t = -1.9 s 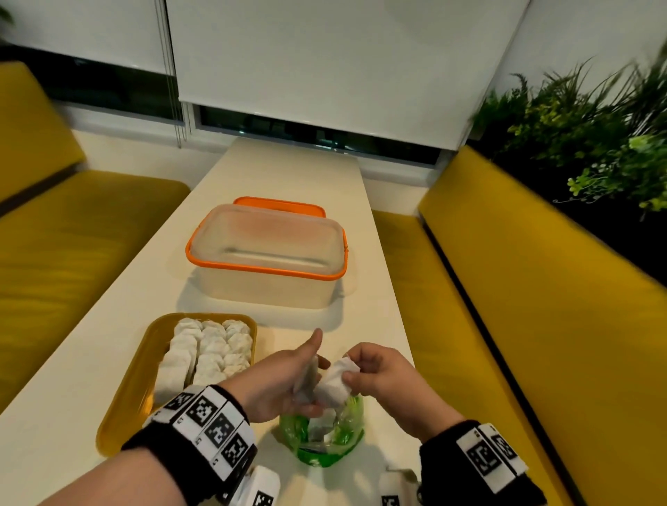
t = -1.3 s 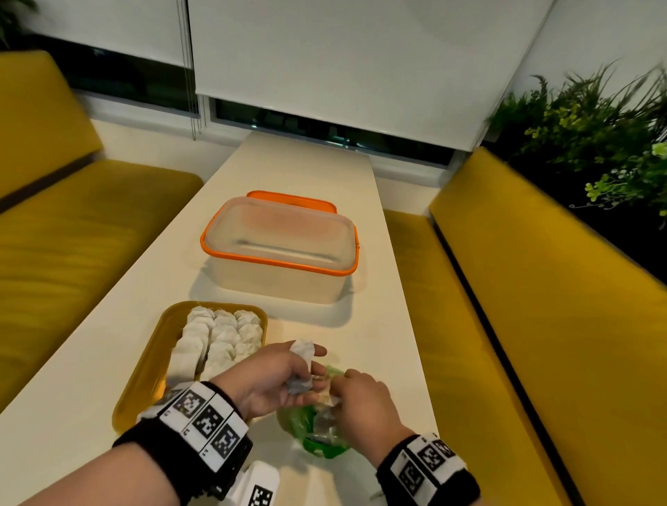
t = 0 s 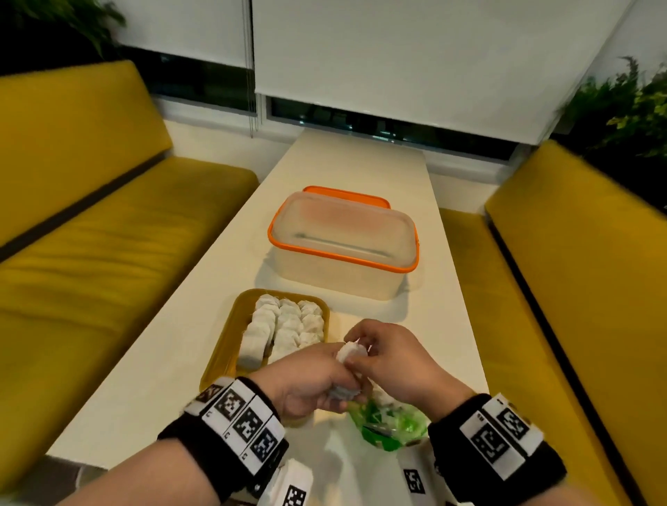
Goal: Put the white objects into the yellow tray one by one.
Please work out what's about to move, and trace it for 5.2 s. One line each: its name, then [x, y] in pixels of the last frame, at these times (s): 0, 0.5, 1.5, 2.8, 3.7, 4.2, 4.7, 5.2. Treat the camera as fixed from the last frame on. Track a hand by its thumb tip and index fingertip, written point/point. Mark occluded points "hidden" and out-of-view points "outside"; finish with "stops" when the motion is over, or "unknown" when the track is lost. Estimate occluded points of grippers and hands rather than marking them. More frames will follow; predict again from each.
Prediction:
white tea bag: [347, 370] [227, 321] [219, 316] [237, 339] hidden hidden hidden hidden
white tea bag: [354, 353] [251, 318] hidden hidden hidden hidden hidden hidden
white tea bag: hidden hidden hidden hidden hidden hidden [415, 355] [409, 327]
left hand: [358, 388]/[374, 366] [240, 313]/[245, 313] [235, 324]/[236, 317] [231, 316]/[234, 299] [326, 332]/[327, 325] [381, 386]/[376, 384] [406, 350]/[400, 361] [426, 324]/[438, 335]
right hand: [345, 356]/[344, 343] [253, 304]/[251, 304] [236, 320]/[224, 316] [240, 317]/[238, 322] [432, 376]/[437, 365] [431, 441]/[413, 414] [436, 385]/[432, 359] [413, 338]/[405, 349]

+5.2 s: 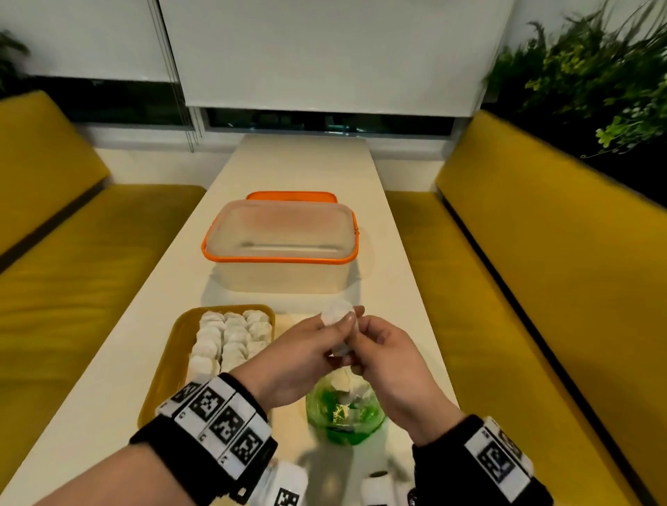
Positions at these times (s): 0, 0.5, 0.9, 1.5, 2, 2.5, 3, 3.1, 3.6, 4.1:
white tea bag: [339, 318] [294, 336] [299, 338] [316, 360] [334, 368] [316, 346] [299, 320] [296, 316] [304, 333] [310, 330]
left hand: [352, 312]/[370, 319] [303, 320]/[318, 327] [309, 322]/[324, 329] [325, 348]/[339, 358] [346, 329]/[364, 350] [319, 332]/[336, 327] [307, 307]/[320, 304] [306, 302]/[317, 299] [321, 315]/[319, 315] [318, 316]/[332, 319]
right hand: [345, 328]/[337, 341] [347, 392]/[344, 382] [362, 385]/[355, 376] [354, 384]/[352, 388] [365, 367]/[378, 356] [348, 368]/[347, 366] [369, 392]/[355, 391] [373, 387]/[356, 383] [371, 344]/[366, 327] [339, 332]/[348, 332]

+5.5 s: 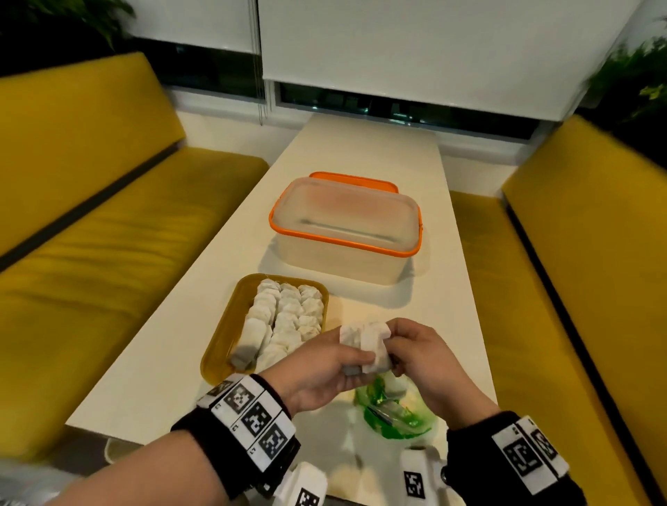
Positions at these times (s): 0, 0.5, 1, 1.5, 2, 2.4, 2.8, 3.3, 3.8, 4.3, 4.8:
white tea bag: [353, 343] [340, 329] [289, 274] [270, 265] [244, 278] [217, 276] [216, 293] [190, 296] [197, 288] [205, 295] [217, 304]
white tea bag: hidden hidden hidden hidden hidden hidden hidden [240, 319] [241, 360] [244, 343] [247, 341]
white tea bag: [376, 344] [369, 331] [317, 270] [294, 267] [254, 297] [232, 341] [223, 359] [223, 359] hidden hidden hidden
left hand: [376, 357]/[385, 334] [362, 340]/[369, 324] [314, 283]/[320, 278] [289, 283]/[295, 268] [248, 270]/[257, 275] [224, 280]/[230, 271] [222, 295]/[230, 283] [203, 289]/[209, 286] [207, 279]/[217, 277] [212, 291]/[221, 280] [230, 314]/[241, 286]
right hand: [384, 345]/[373, 347] [374, 334]/[369, 326] [323, 292]/[317, 295] [304, 280]/[298, 278] [270, 293]/[273, 297] [247, 336]/[244, 330] [237, 282]/[239, 269] [234, 307]/[237, 302] [236, 354]/[238, 342] [256, 323]/[261, 322] [220, 293]/[211, 296]

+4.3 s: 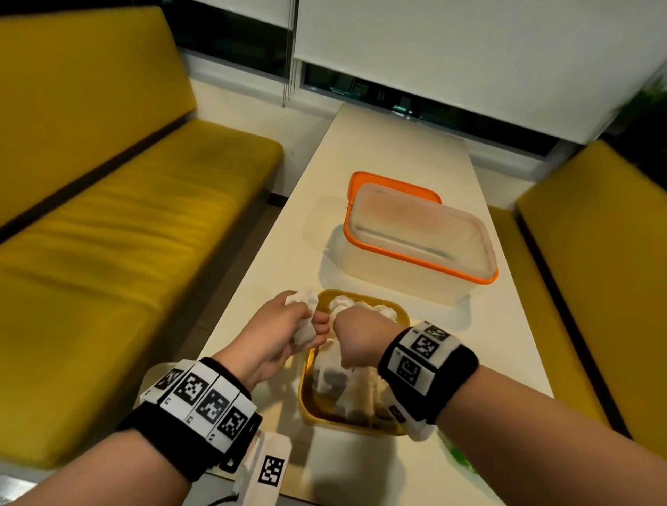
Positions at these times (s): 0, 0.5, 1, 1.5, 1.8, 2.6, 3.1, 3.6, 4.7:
white tea bag: [302, 316] [324, 330] [336, 385] [323, 390] stops
white tea bag: hidden hidden hidden hidden hidden [468, 391] [495, 407] [519, 394] [471, 400]
left hand: [310, 312]/[318, 300] [338, 342]/[349, 311] [317, 317]/[318, 309] [336, 320]/[342, 317] [464, 367]/[466, 362] [464, 389]/[452, 384] [495, 409]/[487, 412] [525, 384]/[517, 391] [492, 398]/[496, 402]
right hand: [347, 347]/[350, 345] [328, 318]/[316, 320] [334, 359]/[329, 358] [432, 332]/[420, 330] [522, 419]/[523, 402] [509, 458]/[494, 430] [515, 423]/[511, 388] [528, 411]/[522, 416] [518, 432]/[528, 435]

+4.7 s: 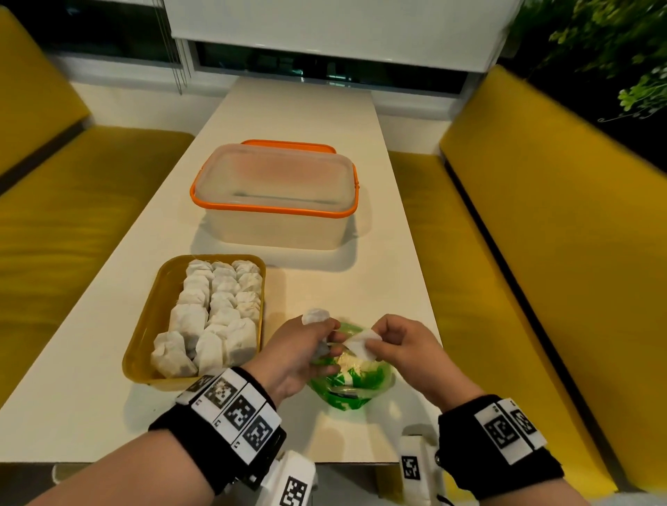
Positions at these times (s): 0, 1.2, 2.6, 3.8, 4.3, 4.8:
white tea bag: [317, 328] [315, 332] [321, 317] hidden [159, 359] hidden
left hand: [336, 321]/[341, 324] [325, 337]/[336, 330] [330, 333]/[345, 297] [149, 312]/[152, 297] [157, 315]/[162, 294] [263, 303]/[268, 286]
right hand: [365, 346]/[370, 346] [342, 378]/[328, 345] [317, 322]/[306, 300] [166, 361]/[176, 349] [148, 343]/[172, 313] [338, 337]/[360, 312]

